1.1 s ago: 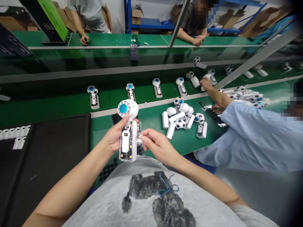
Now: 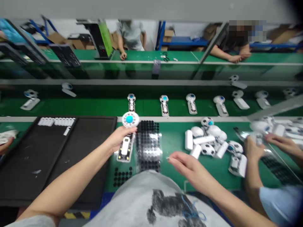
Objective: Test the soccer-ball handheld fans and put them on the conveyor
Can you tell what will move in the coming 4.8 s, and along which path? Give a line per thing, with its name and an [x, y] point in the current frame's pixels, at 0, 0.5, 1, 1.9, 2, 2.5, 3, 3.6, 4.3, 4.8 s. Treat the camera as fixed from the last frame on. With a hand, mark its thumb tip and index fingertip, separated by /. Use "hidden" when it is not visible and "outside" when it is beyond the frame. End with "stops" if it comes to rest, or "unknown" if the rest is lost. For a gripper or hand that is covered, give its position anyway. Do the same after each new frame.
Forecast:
white charging cable: [168, 159] [179, 160] [188, 161] [212, 180] [199, 176] [196, 163] [184, 170] [161, 161] [155, 144] [159, 134]
soccer-ball handheld fan: [127, 136] [97, 87] [133, 105] stops
soccer-ball handheld fan: [132, 102] [132, 102] [132, 102] [183, 167] [185, 167] [159, 145] [165, 150] [153, 153] [108, 101] [121, 99]
left hand: [138, 129]/[136, 131] [106, 93]/[105, 95] unknown

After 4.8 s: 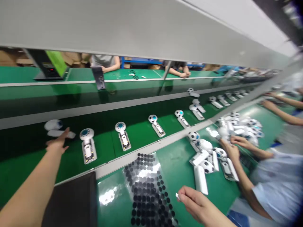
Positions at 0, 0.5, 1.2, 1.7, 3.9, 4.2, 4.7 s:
white charging cable: [178, 195] [187, 202] outside outside hidden outside outside
soccer-ball handheld fan: [58, 129] [70, 129] outside outside [95, 145] stops
soccer-ball handheld fan: outside outside outside outside [60, 157] outside outside
right hand: [179, 193]/[183, 206] [189, 200]/[192, 210] outside outside unknown

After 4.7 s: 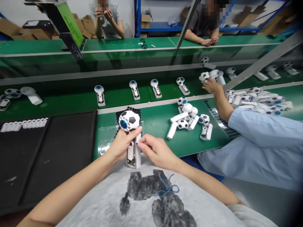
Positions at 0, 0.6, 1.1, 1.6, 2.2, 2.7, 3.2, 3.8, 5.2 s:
white charging cable: [138, 144] [139, 159] [121, 157] [120, 148] [147, 130] [133, 132] [133, 130] [144, 132] [137, 154]
soccer-ball handheld fan: [132, 137] [148, 158] [98, 153] [93, 140] [93, 120] [113, 120] [113, 120] [96, 130] hidden
round black sticker: hidden hidden hidden hidden hidden hidden hidden [129, 137] [120, 161]
left hand: [142, 129]/[138, 131] [143, 147]/[141, 145] [122, 145]/[125, 140] [119, 137]/[124, 135] [104, 117]/[106, 118] [124, 121]/[123, 121] [124, 120]/[123, 121] [116, 121]/[124, 119] [119, 134]/[131, 131]
right hand: [140, 144]/[141, 149] [140, 161]/[142, 166] [122, 158]/[124, 163] [120, 150]/[123, 154] [141, 132]/[144, 134] [131, 132]/[131, 131] [131, 130]/[131, 131] [130, 134]/[133, 132] [126, 157]/[121, 161]

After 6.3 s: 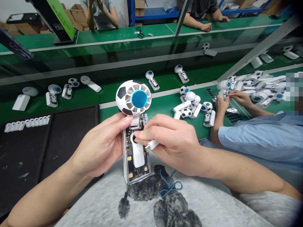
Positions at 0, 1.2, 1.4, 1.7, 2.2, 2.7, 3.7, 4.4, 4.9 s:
white charging cable: [152, 145] hidden hidden hidden [163, 107] [150, 105] [161, 111] [163, 104] [165, 101]
soccer-ball handheld fan: [135, 129] [142, 52] [141, 57] [163, 58] stops
soccer-ball handheld fan: [90, 83] [90, 83] [90, 83] [90, 83] [117, 78] [141, 103] [160, 98] [141, 73] [140, 75]
soccer-ball handheld fan: [70, 88] [70, 88] [70, 88] [70, 88] [70, 88] [70, 88] [70, 88] [70, 88] [112, 82]
left hand: [133, 119]/[141, 108] [136, 67]/[136, 69] [138, 68]/[134, 69] [112, 75]/[102, 78] [118, 75]/[122, 76] [142, 94]/[147, 96] [163, 100]/[162, 106] [140, 77]/[135, 80] [119, 71]/[116, 78]

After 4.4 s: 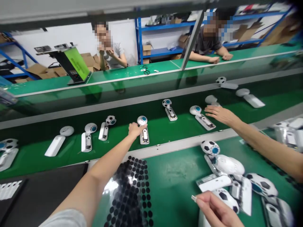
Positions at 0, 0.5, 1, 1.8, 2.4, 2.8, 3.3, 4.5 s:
white charging cable: [185, 220] [185, 198] outside outside [179, 214] [178, 208] [176, 197] outside
soccer-ball handheld fan: [143, 129] [141, 137] [141, 137] [141, 137] [141, 137] [141, 137] [141, 137] hidden
soccer-ball handheld fan: [107, 127] [111, 127] outside outside [122, 160] [134, 134] [167, 134] [167, 134]
soccer-ball handheld fan: [88, 137] [88, 137] [88, 137] [88, 137] [88, 137] [88, 137] [120, 136] outside
left hand: [144, 124]/[138, 125] [117, 119]/[114, 124] [154, 190]/[150, 197] [158, 214]/[153, 191] [129, 141]/[127, 143] [137, 129]/[134, 129] [125, 134]/[125, 135] outside/[161, 203]

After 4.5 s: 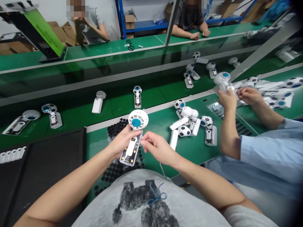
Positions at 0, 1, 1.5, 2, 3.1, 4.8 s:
white charging cable: [142, 141] [148, 128] [147, 124] [149, 126] [137, 151] [151, 126]
soccer-ball handheld fan: [134, 137] [124, 98] [120, 98] stops
soccer-ball handheld fan: [98, 102] [98, 102] [111, 95] [113, 99] [129, 145] [122, 103]
left hand: [142, 130]/[142, 125] [129, 99]/[128, 99] [115, 97]/[111, 95] [113, 102]/[117, 101] [140, 136]/[141, 135] [107, 102]/[102, 103]
right hand: [142, 142]/[143, 146] [149, 128]/[148, 132] [147, 122]/[147, 126] [149, 125]/[148, 129] [138, 152]/[139, 156] [152, 124]/[153, 129]

